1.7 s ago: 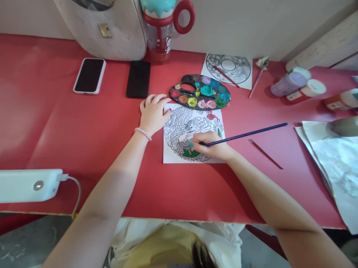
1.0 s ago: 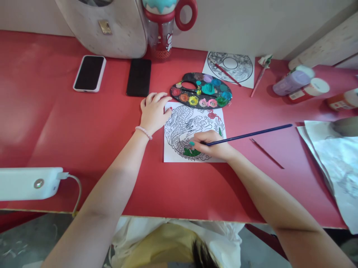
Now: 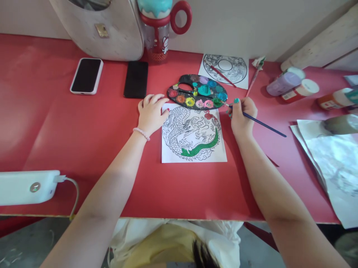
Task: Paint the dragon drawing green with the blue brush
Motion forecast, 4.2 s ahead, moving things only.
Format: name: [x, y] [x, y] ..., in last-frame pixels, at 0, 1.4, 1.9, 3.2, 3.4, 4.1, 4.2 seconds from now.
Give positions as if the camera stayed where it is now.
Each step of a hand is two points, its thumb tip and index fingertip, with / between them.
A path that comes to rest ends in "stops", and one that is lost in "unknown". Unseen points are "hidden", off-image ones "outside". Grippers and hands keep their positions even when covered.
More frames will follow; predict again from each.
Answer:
long blue paintbrush: [253, 119] [253, 118] [234, 140] [233, 136] stops
right hand: [234, 101]/[234, 108] [238, 97]/[237, 106] [197, 139]/[198, 141] [188, 143]/[201, 147] stops

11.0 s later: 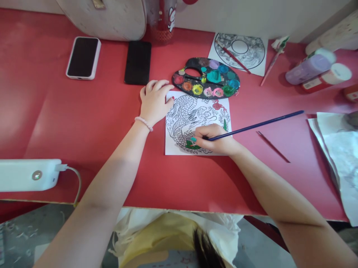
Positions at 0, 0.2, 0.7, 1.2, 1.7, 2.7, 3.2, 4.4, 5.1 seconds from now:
long blue paintbrush: [245, 129] [248, 127] [271, 112] [273, 109] [267, 109] [269, 117] [248, 131] stops
right hand: [192, 139]/[205, 143] [191, 135]/[207, 141] [246, 89]/[246, 97] [251, 84]/[242, 97] [247, 86]/[240, 95] [214, 110]/[218, 119] [190, 136]/[204, 139] [192, 134]/[204, 140] [193, 134]/[206, 139]

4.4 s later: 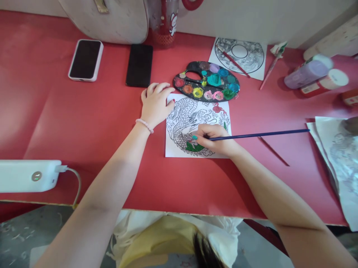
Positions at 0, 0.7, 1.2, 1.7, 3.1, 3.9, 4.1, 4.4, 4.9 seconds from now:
long blue paintbrush: [248, 136] [249, 135] [250, 136] [252, 135] [253, 133] stops

